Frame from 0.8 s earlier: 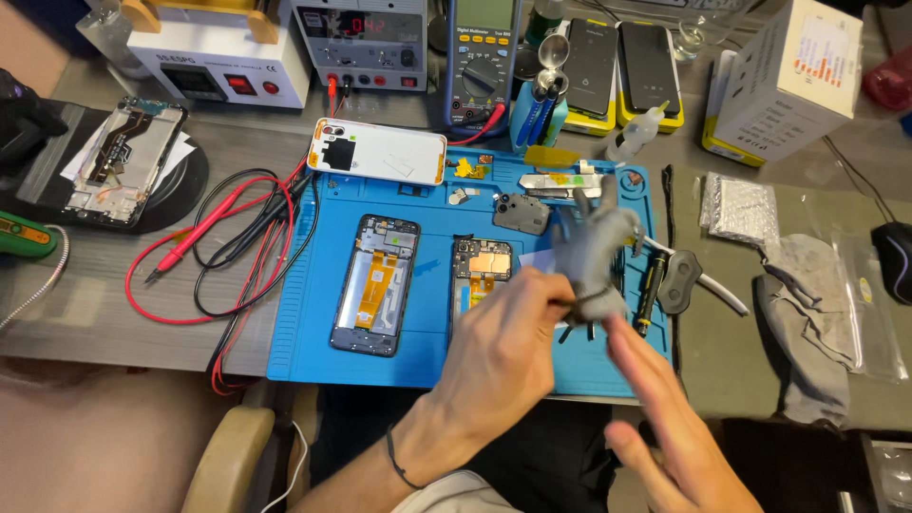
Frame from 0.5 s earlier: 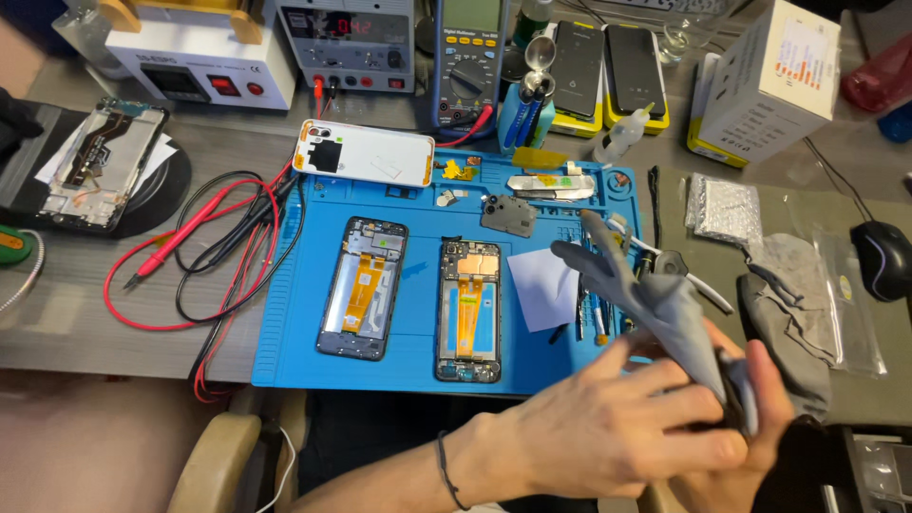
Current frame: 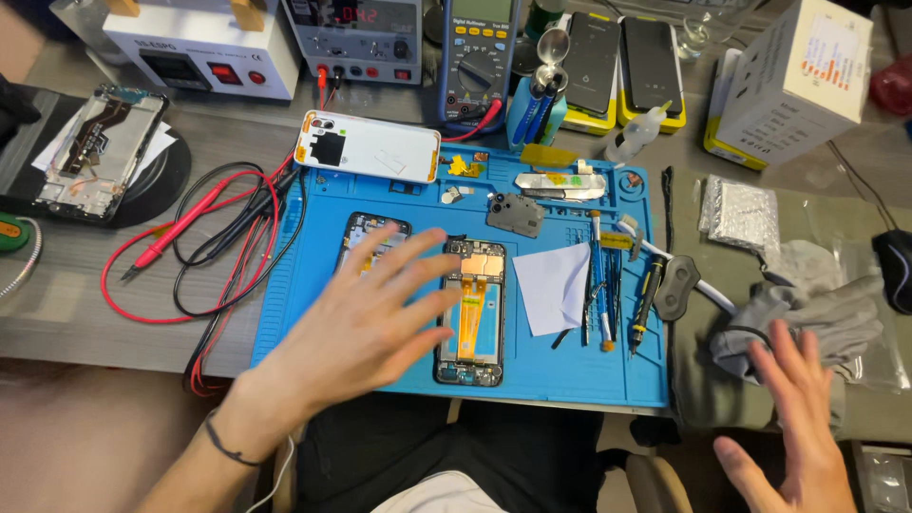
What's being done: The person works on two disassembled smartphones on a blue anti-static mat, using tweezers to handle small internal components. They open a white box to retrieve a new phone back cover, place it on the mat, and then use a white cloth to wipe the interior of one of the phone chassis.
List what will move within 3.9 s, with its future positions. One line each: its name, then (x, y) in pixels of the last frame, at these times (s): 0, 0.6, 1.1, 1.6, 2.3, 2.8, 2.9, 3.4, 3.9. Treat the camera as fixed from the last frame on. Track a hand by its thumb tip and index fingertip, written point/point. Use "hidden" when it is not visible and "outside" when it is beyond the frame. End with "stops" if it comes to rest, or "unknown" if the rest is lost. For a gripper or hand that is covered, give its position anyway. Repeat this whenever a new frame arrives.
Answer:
black and yellow screwdriver: (644, 302) (644, 302) (644, 302) (644, 302) (644, 302) (644, 302) (644, 302) (644, 302) (620, 271)
black phone chassis with orange flex cable: (368, 249) (368, 249) (368, 249) (368, 249) (368, 249) (368, 249) (368, 249) (364, 277) (351, 280)
left hand: (452, 335)/(460, 298) (375, 257)/(396, 243) (412, 290)/(397, 188) (334, 210)/(329, 193) (335, 212)/(341, 208) (337, 240)/(341, 232) (336, 289)/(326, 259) (381, 358)/(342, 297) (391, 351)/(359, 303)
right hand: (715, 430)/(753, 341) (535, 254)/(539, 248) (528, 284)/(534, 183) (550, 236)/(545, 237) (544, 243)/(547, 242) (607, 230)/(614, 217) (630, 275)/(628, 266) (694, 298)/(656, 272) (663, 264)/(645, 260)

